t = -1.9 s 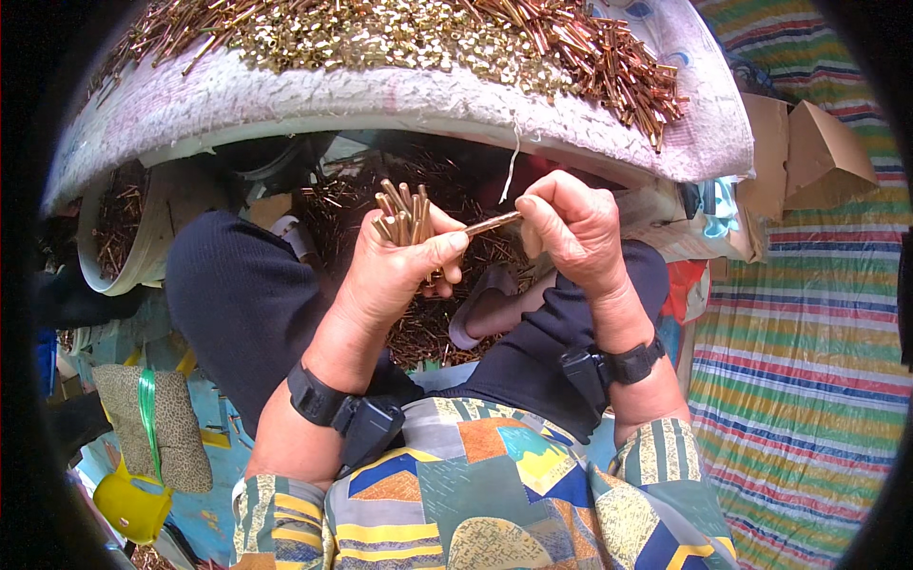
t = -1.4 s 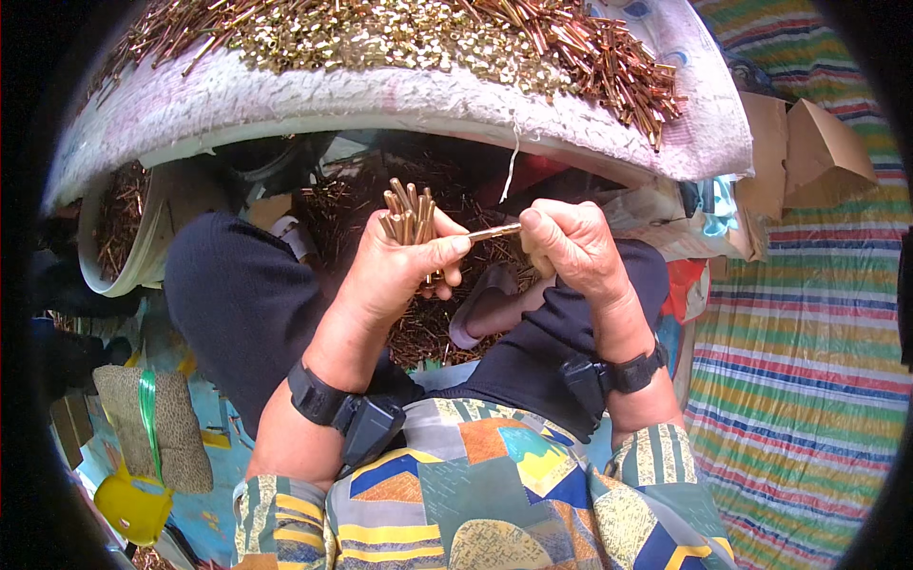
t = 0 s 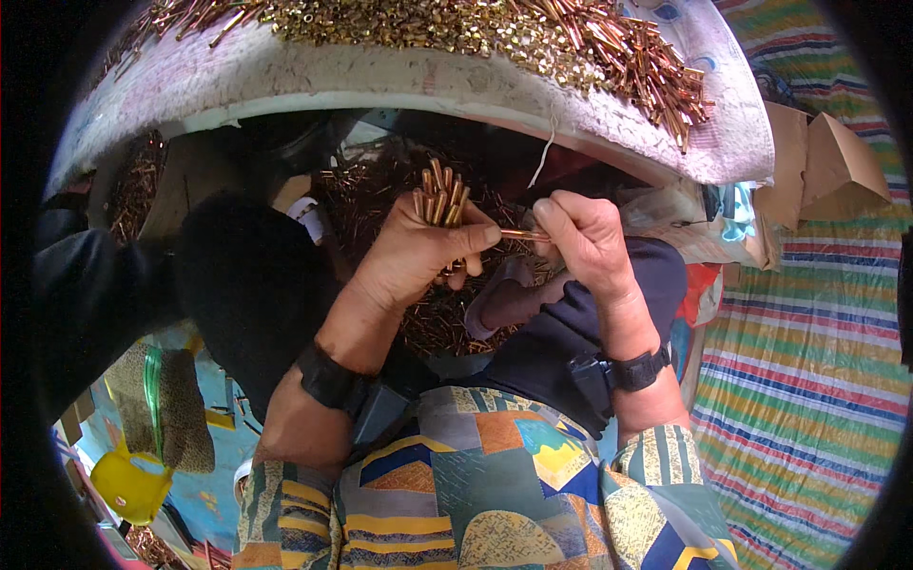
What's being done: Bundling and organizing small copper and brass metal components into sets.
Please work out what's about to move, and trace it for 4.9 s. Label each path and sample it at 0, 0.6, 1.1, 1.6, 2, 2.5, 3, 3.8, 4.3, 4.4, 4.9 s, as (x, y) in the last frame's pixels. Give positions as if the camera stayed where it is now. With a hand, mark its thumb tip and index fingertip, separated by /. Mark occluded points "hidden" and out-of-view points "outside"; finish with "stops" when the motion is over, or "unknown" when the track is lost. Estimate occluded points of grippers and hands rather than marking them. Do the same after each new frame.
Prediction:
bundle of brass rods: (441, 197) (453, 209) (434, 200) (445, 201) (449, 199) (452, 193) (445, 197) (425, 189) (434, 184) stops
brass rod: hidden (513, 217) (512, 198) (513, 202) (516, 198) (528, 194) (530, 204) hidden hidden hidden hidden
copper tube: hidden hidden hidden hidden (660, 124) (617, 160) (587, 171) (508, 200) (512, 194) (510, 196) (514, 189)
left hand: (499, 234)/(491, 229) (508, 242)/(505, 240) (487, 221)/(483, 226) (493, 218)/(486, 223) (497, 219)/(490, 223) (506, 216)/(499, 222) (502, 221)/(495, 223) (483, 205)/(476, 205) (482, 199)/(482, 204) (478, 204)/(476, 208) (481, 200)/(480, 199)
right hand: (535, 211)/(547, 237) (526, 197)/(521, 204) (568, 183)/(564, 176) (662, 123)/(666, 121) (660, 137)/(666, 131) (610, 161)/(616, 127) (590, 168)/(582, 145) (665, 225)/(671, 195) (621, 540)/(639, 513) (574, 565)/(587, 543) (397, 541)/(380, 519)

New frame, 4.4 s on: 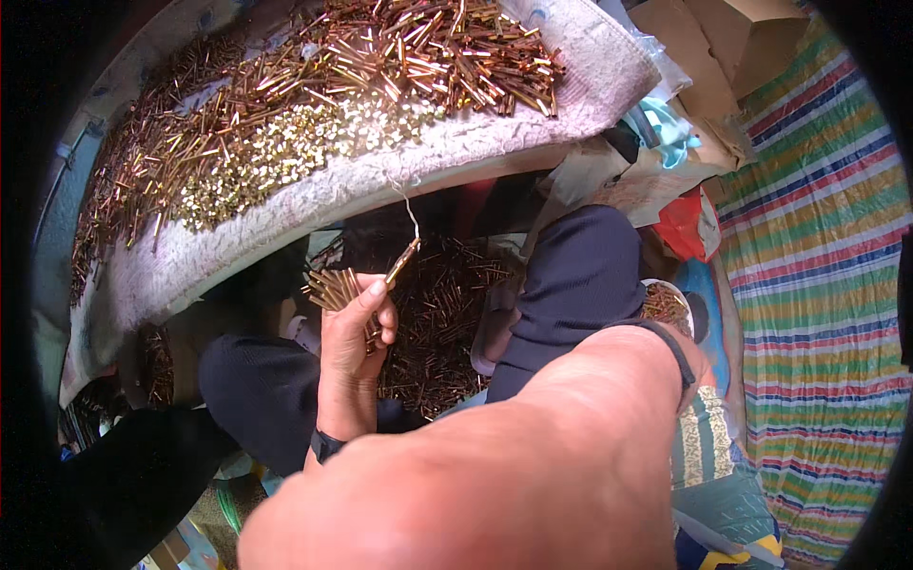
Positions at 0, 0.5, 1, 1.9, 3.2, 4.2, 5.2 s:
copper tube: (402, 261) (400, 254) (385, 255) (395, 250) (410, 276) (418, 273) hidden
right hand: (382, 566)/(352, 543) (333, 552)/(308, 533) (423, 129)/(428, 123) (418, 217)/(406, 214) (417, 243)/(446, 259) (433, 229)/(468, 267) (384, 100)/(384, 104)

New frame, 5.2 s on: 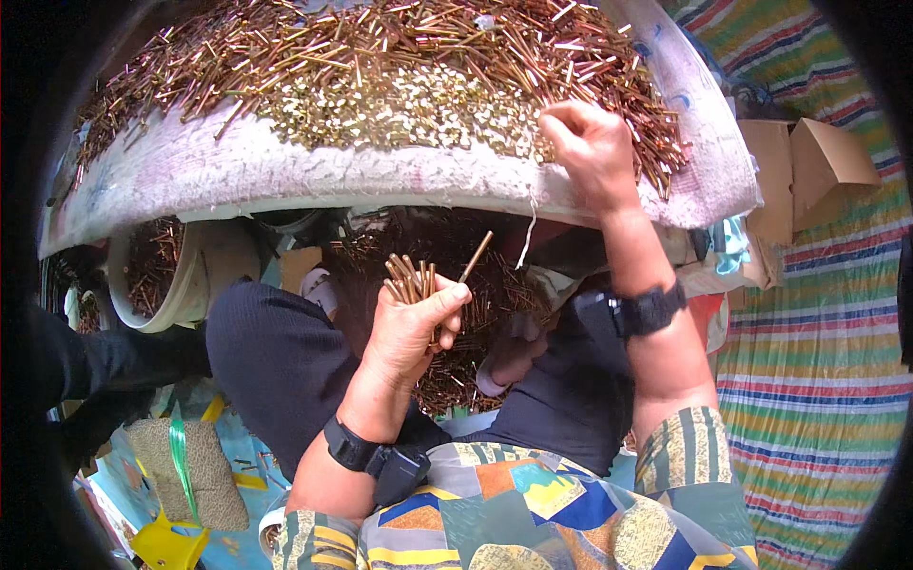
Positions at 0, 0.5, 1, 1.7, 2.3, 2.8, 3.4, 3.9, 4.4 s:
bundle of brass rods: (411, 282) (408, 280) (414, 277) (440, 279) (422, 280) (416, 277) (419, 275) (428, 276) (431, 280)
brass rod: (475, 258) (472, 253) (479, 251) (504, 262) hidden hidden hidden hidden hidden
copper tube: hidden hidden hidden (551, 208) (503, 267) (498, 259) (503, 259) (510, 265) (513, 277)
left hand: (465, 288)/(459, 296) (461, 284)/(457, 295) (467, 282)/(463, 293) (492, 290)/(484, 298) (480, 290)/(482, 288) (472, 283)/(472, 284) (475, 280)/(476, 284) (484, 285)/(481, 288) (486, 295)/(480, 296)
right hand: (549, 119)/(543, 121) (554, 109)/(566, 113) (574, 124)/(585, 123) (541, 224)/(560, 176) (523, 248)/(517, 251) (576, 148)/(585, 147) (574, 200)/(565, 192) (542, 251)/(534, 242) (539, 257)/(543, 264)

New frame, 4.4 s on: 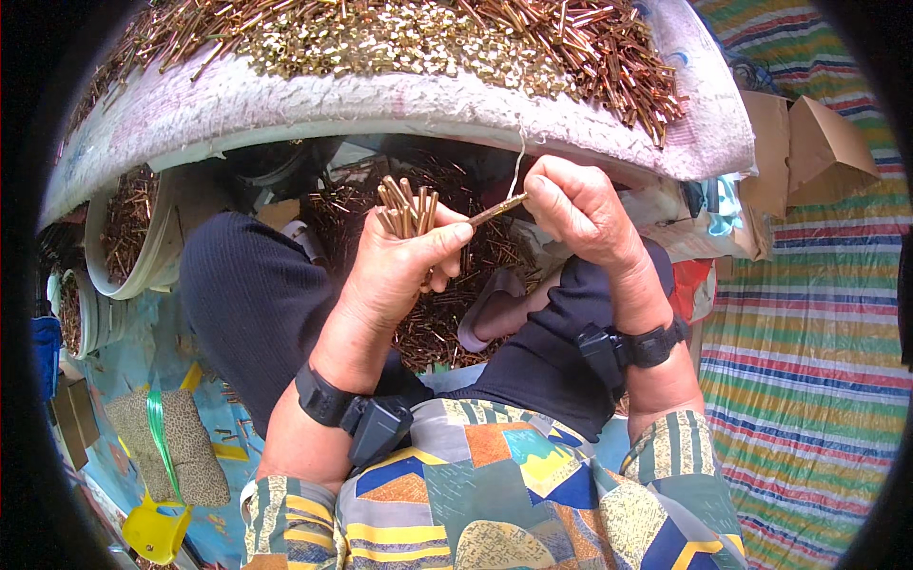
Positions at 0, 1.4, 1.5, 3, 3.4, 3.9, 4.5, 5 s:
bundle of brass rods: (408, 211) (411, 213) (412, 213) (435, 209) (426, 207) (439, 210) (404, 201) (402, 201)
copper tube: hidden hidden hidden hidden hidden (565, 152) (489, 200) (491, 199)
left hand: (468, 227)/(461, 229) (467, 234)/(463, 239) (467, 235)/(464, 240) (486, 221)/(487, 229) (477, 215)/(475, 221) (491, 225)/(488, 231) (467, 208)/(470, 203) unknown
right hand: (526, 190)/(531, 199) (518, 199)/(529, 229) (519, 203)/(533, 233) (610, 144)/(614, 149) (658, 139)/(666, 134) (564, 155)/(575, 121) (510, 181)/(504, 181) (551, 91)/(560, 93)

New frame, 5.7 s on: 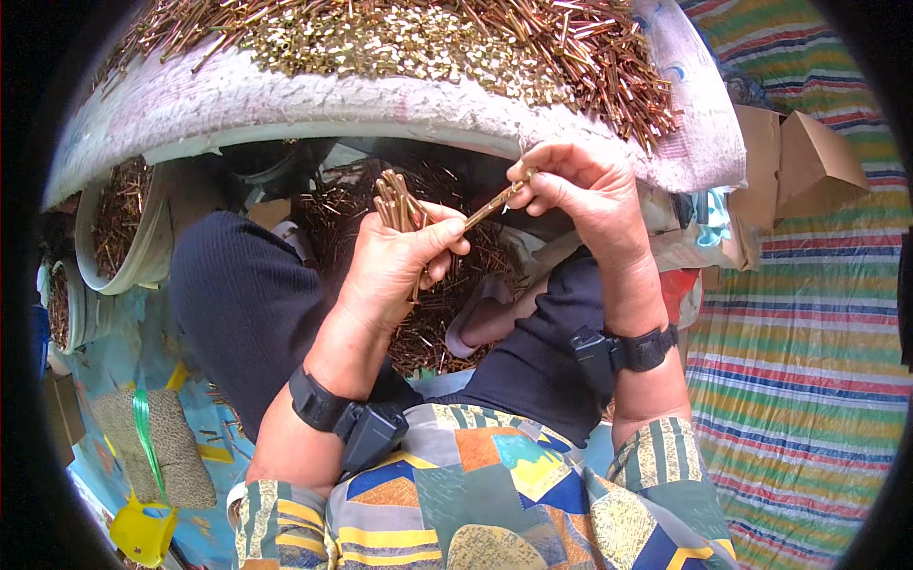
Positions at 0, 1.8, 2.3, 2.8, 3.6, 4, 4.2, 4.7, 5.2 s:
bundle of brass rods: (398, 205) (409, 213) (409, 214) (405, 211) (447, 247) (400, 217) (399, 213) (398, 207) (405, 207)
copper tube: (494, 205) (497, 233) (493, 239) (491, 237) hidden hidden hidden hidden hidden
brass rod: hidden hidden hidden hidden (469, 248) (487, 216) (485, 210) (482, 199) (494, 207)
copper tube: hidden hidden hidden hidden hidden hidden hidden (617, 97) (546, 181)
left hand: (461, 221)/(460, 219) (469, 239)/(462, 236) (468, 240)/(461, 239) (465, 238)/(460, 239) (490, 287)/(479, 287) (461, 231)/(458, 246) (461, 225)/(458, 240) (459, 216)/(459, 232) (466, 222)/(468, 232)
right hand: (536, 176)/(526, 163) (520, 207)/(537, 232) (524, 210)/(535, 238) (535, 197)/(537, 228) (478, 217)/(465, 214) (549, 164)/(543, 164) (603, 106)/(604, 110) (634, 107)/(631, 102) (586, 175)/(574, 165)

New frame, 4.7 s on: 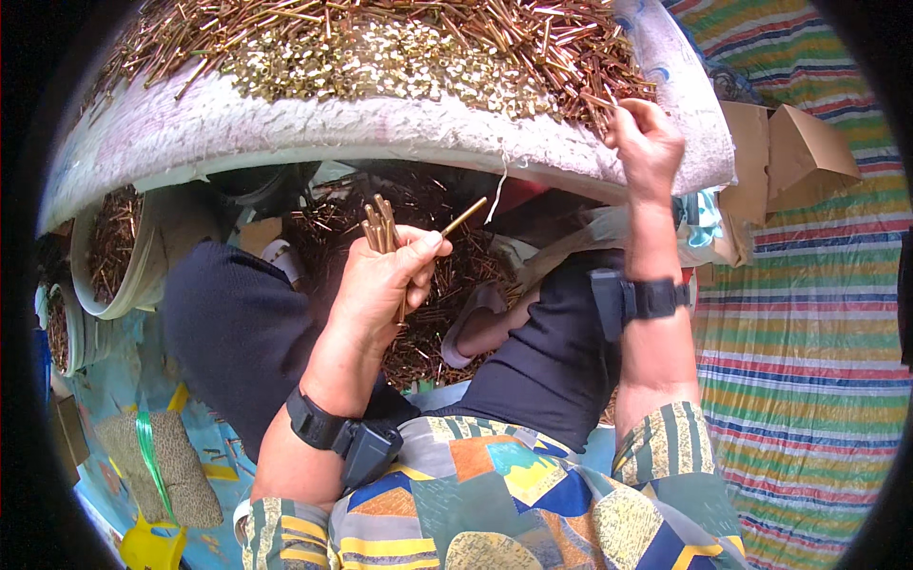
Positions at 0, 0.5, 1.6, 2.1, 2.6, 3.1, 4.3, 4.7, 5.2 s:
bundle of brass rods: (381, 229) (387, 230) (380, 228) (395, 234) (391, 238) (392, 236) (392, 238) (389, 225) (403, 241)
copper tube: (598, 101) (527, 195) (467, 218) (481, 236) (483, 242) (481, 248) (479, 253) hidden hidden
left hand: (441, 235)/(443, 250) (448, 241)/(451, 250) (439, 236)/(444, 247) (453, 249)/(454, 263) (457, 253)/(455, 264) (456, 256)/(455, 266) (453, 257)/(453, 266) (417, 209)/(448, 214) (444, 233)/(460, 259)
right hand: (615, 110)/(611, 106) (567, 186)/(554, 177) (550, 141)/(551, 139) (515, 220)/(511, 213) (509, 216)/(512, 201) (511, 211)/(521, 240) (513, 214)/(517, 250) (475, 240)/(477, 244) (506, 209)/(503, 215)

